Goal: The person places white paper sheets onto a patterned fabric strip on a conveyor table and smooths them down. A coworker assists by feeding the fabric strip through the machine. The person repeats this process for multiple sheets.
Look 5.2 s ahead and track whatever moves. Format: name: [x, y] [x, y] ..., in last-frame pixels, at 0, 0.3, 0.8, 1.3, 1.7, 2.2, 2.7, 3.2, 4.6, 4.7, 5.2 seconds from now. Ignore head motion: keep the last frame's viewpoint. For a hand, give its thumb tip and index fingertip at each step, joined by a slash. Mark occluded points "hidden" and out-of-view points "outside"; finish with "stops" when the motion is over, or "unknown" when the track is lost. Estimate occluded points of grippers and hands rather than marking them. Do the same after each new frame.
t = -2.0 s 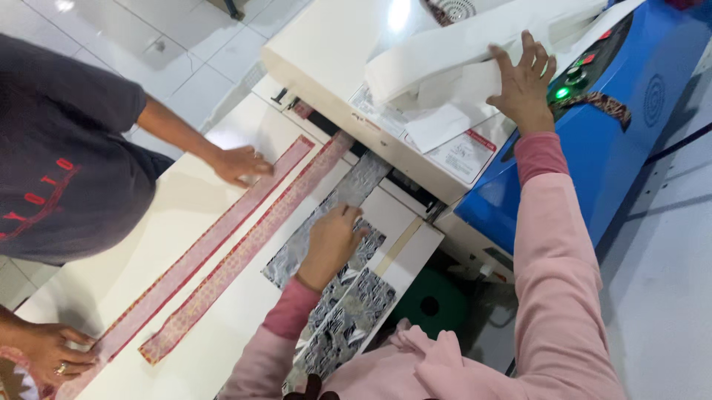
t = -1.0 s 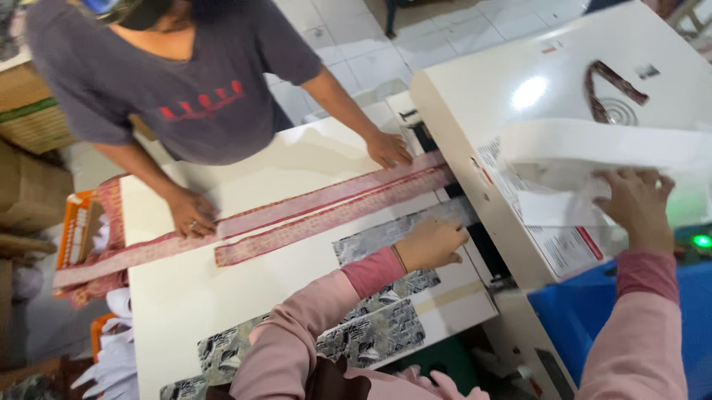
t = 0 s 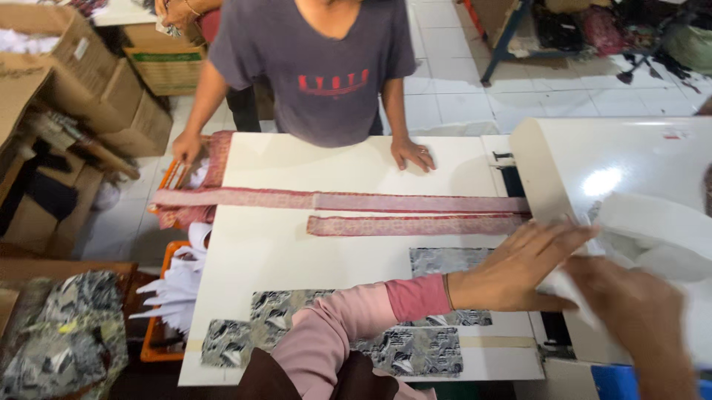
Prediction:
grey patterned fabric strip: [373, 311] [373, 311] [373, 311] [373, 311] [373, 311] [373, 311] [373, 311] [373, 311] [442, 305] [438, 294] [438, 294]
grey patterned fabric strip: [362, 348] [362, 348] [362, 348] [362, 348] [362, 348] [362, 348] [362, 348] [362, 348] [362, 348] [362, 348] [315, 365]
white paper strip: [567, 278] [479, 300] [384, 288] [361, 314] [361, 317] [364, 315] [351, 301] [354, 304] [444, 300] [438, 294] [438, 294]
left hand: [564, 307]/[580, 236] [444, 273]/[452, 260] [289, 254]/[289, 247] [254, 305]/[254, 295] [252, 323]/[245, 306] [244, 321]/[233, 302] [251, 314]/[235, 297] [251, 324]/[244, 313] [347, 365]/[350, 345] [349, 369]/[350, 351] [353, 365]/[355, 356]
right hand: [574, 276]/[588, 266] [492, 300]/[500, 291] [499, 319]/[507, 306] [473, 324]/[481, 318] [467, 323]/[492, 313] [472, 323]/[497, 315] [482, 318]/[503, 308] [452, 328]/[465, 318] [485, 322]/[522, 324] [471, 335]/[498, 328] [382, 372]/[379, 349]

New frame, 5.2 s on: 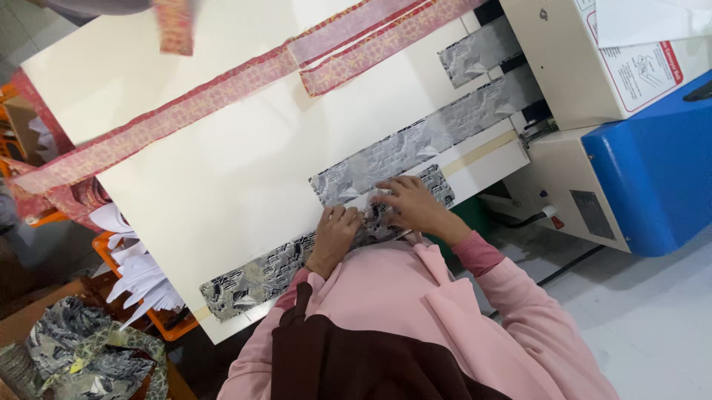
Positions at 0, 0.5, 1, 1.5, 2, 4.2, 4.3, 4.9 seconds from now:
grey patterned fabric strip: [328, 243] [348, 226] [288, 168] [266, 171] [265, 161] stops
white paper strip: hidden hidden hidden hidden [618, 10] [487, 7] [426, 46] [299, 152]
left hand: [361, 225]/[359, 217] [294, 259]/[293, 256] [191, 224]/[180, 223] [217, 208]/[191, 194] [359, 130]/[369, 100] [291, 89]/[286, 77] [245, 131]/[241, 123] [206, 215]/[198, 222]
right hand: [390, 217]/[377, 200] [437, 176]/[440, 166] [394, 97]/[405, 85] [482, 52]/[487, 41] outside outside outside [403, 80]/[414, 56]

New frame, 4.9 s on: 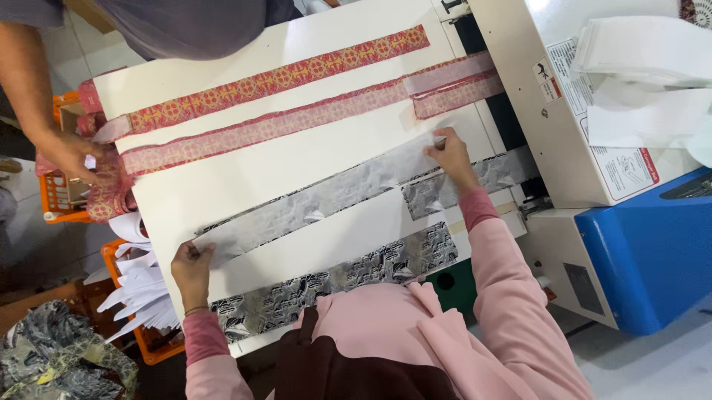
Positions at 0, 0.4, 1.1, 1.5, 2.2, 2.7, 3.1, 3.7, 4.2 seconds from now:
grey patterned fabric strip: [319, 203] [319, 203] [319, 203] [319, 203] [384, 176] [394, 177] [407, 167] stops
grey patterned fabric strip: [332, 282] [332, 282] [332, 282] [332, 282] [332, 282] [332, 282] [332, 282] [313, 298] [341, 252]
white paper strip: [319, 198] [325, 202] [356, 177] [339, 196] [383, 181] [393, 179] [407, 167] stops
left hand: [213, 243]/[203, 249] [219, 251]/[199, 242] [238, 225]/[216, 221] [221, 247]/[208, 243] [299, 247]/[290, 226] [317, 242]/[308, 219] [342, 292]/[339, 269] [339, 287]/[348, 275] [237, 290]/[239, 284]
right hand: [423, 149]/[435, 131] [439, 152]/[455, 130] [459, 134]/[474, 111] [442, 154]/[450, 138] [429, 158]/[468, 142] [444, 154]/[486, 140] [421, 214]/[427, 199] [375, 287]/[368, 268] [428, 212]/[432, 203]

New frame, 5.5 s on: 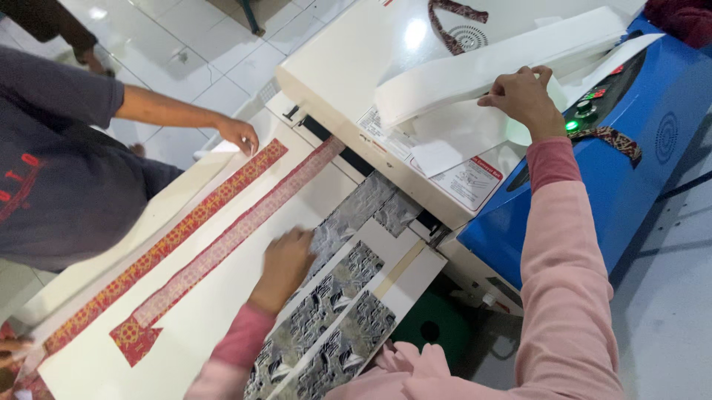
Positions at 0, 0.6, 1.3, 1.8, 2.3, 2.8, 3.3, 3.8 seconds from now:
white paper strip: [478, 113] [480, 105] [497, 85] [490, 69] [333, 193] outside [311, 350] [308, 336]
left hand: [315, 258]/[313, 234] [459, 114]/[460, 99] [461, 64]/[460, 53] [385, 107]/[384, 79] [248, 330]/[251, 313] outside outside outside
right hand: [478, 104]/[494, 102] [494, 104]/[499, 99] [517, 95]/[527, 81] unknown

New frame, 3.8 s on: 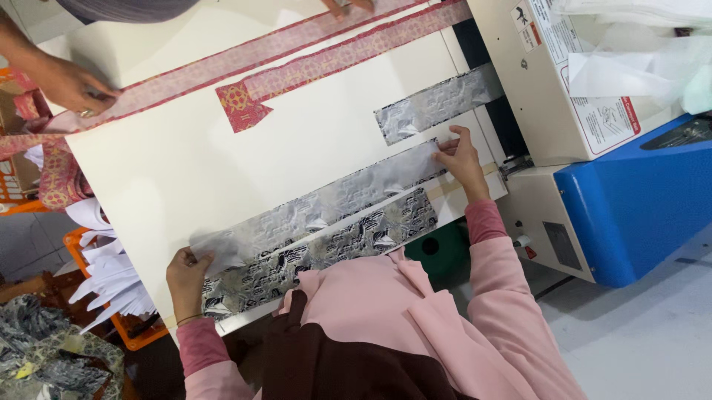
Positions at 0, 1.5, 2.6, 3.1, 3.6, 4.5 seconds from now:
grey patterned fabric strip: [323, 209] [323, 209] [416, 173] [423, 162] stops
grey patterned fabric strip: [317, 253] [317, 253] [317, 253] [317, 253] [310, 263] [282, 178]
white paper strip: [323, 204] [313, 199] [421, 170] [423, 162] stops
left hand: [212, 254]/[202, 250] [224, 251]/[215, 249] [332, 236]/[324, 214] [348, 253]/[338, 245] [349, 256]/[349, 246] [177, 222]/[156, 216]
right hand: [434, 155]/[451, 129] [422, 158]/[431, 149] [454, 138]/[499, 130] [392, 217]/[390, 199] [373, 252]/[363, 231] [386, 123]/[397, 110]

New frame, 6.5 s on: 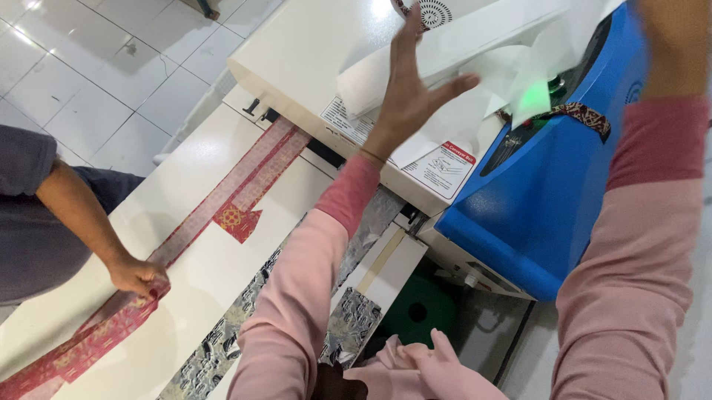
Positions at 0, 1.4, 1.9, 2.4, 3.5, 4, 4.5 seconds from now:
grey patterned fabric strip: [231, 328] [231, 328] [231, 328] [231, 328] [303, 252] [342, 212] [351, 210]
white paper strip: hidden [281, 280] [293, 278] [305, 262] [318, 250] [347, 213] [351, 210]
left hand: [468, 86]/[413, 14] [190, 389]/[178, 380] [219, 381]/[203, 384] [226, 370]/[204, 371] [281, 355]/[262, 344] [315, 308]/[295, 293] [357, 324]/[342, 310]

